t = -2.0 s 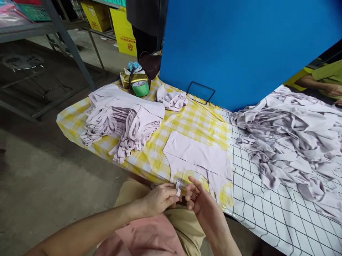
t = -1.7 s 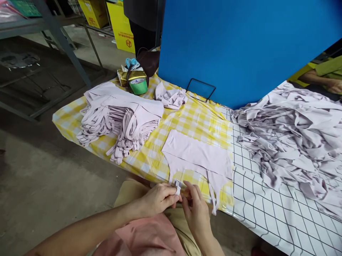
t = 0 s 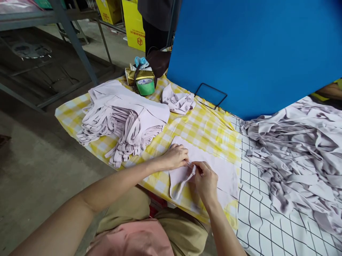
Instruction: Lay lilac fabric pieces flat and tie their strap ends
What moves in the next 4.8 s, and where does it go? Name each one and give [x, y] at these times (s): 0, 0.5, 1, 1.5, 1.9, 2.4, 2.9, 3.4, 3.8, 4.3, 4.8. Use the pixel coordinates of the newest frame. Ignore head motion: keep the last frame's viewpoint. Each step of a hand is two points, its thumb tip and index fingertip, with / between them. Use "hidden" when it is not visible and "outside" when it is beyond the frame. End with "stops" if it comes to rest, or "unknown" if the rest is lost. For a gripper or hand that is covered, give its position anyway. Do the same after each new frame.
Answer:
lilac camisole with straps: [208, 160] [207, 159] [205, 164] [204, 170] [205, 171] [205, 171] [205, 171] [204, 169] [208, 173] [241, 183] [119, 110]
left hand: [189, 165]/[186, 165] [187, 164]/[184, 165] [184, 167]/[184, 167] [182, 166]/[188, 166] [181, 168]/[189, 166] [180, 168]/[189, 161] [187, 162]/[193, 151] [179, 145]/[174, 142] [182, 147]/[183, 144] [183, 150]/[176, 145] [54, 38]/[66, 49]
right hand: [197, 167]/[190, 164] [193, 165]/[186, 163] [191, 171]/[186, 169] [176, 217]/[178, 201] [163, 226]/[162, 210] [164, 235]/[166, 215] [218, 173]/[218, 162] [228, 169]/[231, 173] [234, 172]/[236, 169] [265, 194]/[259, 176] [179, 103]/[177, 105]

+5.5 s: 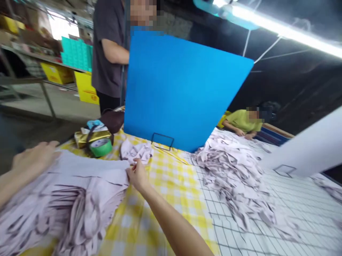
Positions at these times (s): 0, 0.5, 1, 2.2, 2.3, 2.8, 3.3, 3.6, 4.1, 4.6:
lilac camisole with straps: hidden hidden [240, 214] [167, 252] [165, 254] [178, 253] [182, 253] [180, 246] [176, 243] [187, 247]
right hand: [132, 171]/[134, 162] [217, 181]/[211, 180] [276, 179]/[259, 176] [179, 228]/[170, 230] [171, 236]/[167, 242] [176, 213]/[168, 213] [176, 194]/[175, 200] [184, 180]/[184, 176] [185, 213]/[175, 212] [205, 197]/[197, 194]

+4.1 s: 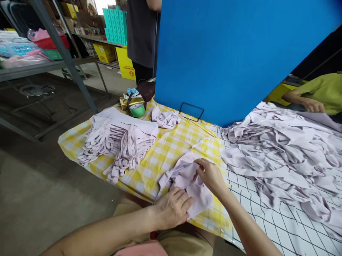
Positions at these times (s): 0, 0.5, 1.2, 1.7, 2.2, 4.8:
lilac camisole with straps: [188, 183] [196, 188] [191, 189] [202, 192] [186, 185] [200, 230]
left hand: [188, 208]/[192, 198] [178, 204]/[178, 203] [178, 187]/[176, 193] [172, 162]/[164, 165] [160, 167]/[161, 160] [158, 180]/[153, 183]
right hand: [200, 168]/[191, 166] [224, 160]/[216, 157] [202, 181]/[196, 178] [255, 175]/[253, 181] [209, 179]/[209, 177] unknown

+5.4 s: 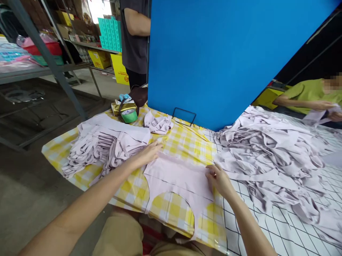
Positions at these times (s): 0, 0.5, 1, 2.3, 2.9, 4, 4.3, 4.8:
lilac camisole with straps: [178, 181] [180, 181] [172, 174] [180, 182] [181, 181] [175, 172] stops
left hand: [157, 155]/[164, 149] [154, 176]/[159, 164] [192, 206]/[197, 191] outside outside [189, 189]/[189, 191] [192, 187]/[192, 188] [192, 186]/[192, 188]
right hand: [208, 173]/[205, 169] [209, 190]/[209, 181] [186, 246]/[183, 241] unknown

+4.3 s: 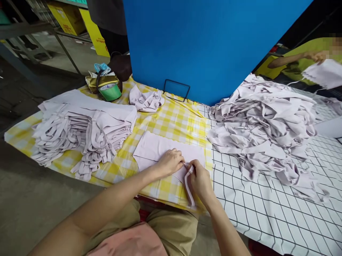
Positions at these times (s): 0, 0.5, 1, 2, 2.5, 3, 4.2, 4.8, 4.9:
lilac camisole with straps: [166, 151] [166, 149] [166, 150] [172, 159] [169, 159] [153, 163] [169, 154] [169, 148] [169, 148]
left hand: [183, 164]/[184, 165] [184, 163]/[184, 165] [182, 166]/[184, 167] [150, 166]/[160, 156] [150, 170]/[158, 159] [157, 188]/[168, 177] [155, 160]/[155, 159] [156, 155]/[157, 157] [157, 156]/[157, 157]
right hand: [195, 173]/[189, 169] [192, 168]/[186, 166] [190, 170]/[186, 168] [135, 206]/[138, 197] [158, 243]/[152, 238] [174, 221]/[168, 210] [163, 163]/[160, 162] [164, 155]/[159, 156] [164, 155]/[159, 156]

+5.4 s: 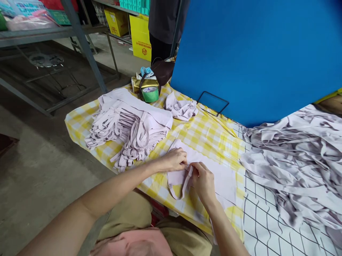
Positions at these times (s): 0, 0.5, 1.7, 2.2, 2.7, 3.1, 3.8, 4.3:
lilac camisole with straps: [204, 163] [207, 168] [202, 174] [198, 173] [202, 172] [254, 161] [199, 210] [169, 187]
left hand: [186, 167]/[184, 168] [186, 169]/[184, 169] [187, 171]/[195, 159] [176, 144]/[173, 140] [180, 146]/[180, 146] [203, 131]/[200, 128] [158, 196]/[163, 203] [98, 132]/[100, 130]
right hand: [194, 168]/[187, 167] [191, 170]/[186, 168] [217, 178]/[216, 166] [230, 176]/[232, 181] [233, 178]/[233, 176] [295, 186]/[303, 191] [236, 249]/[226, 245] [238, 221]/[230, 206]

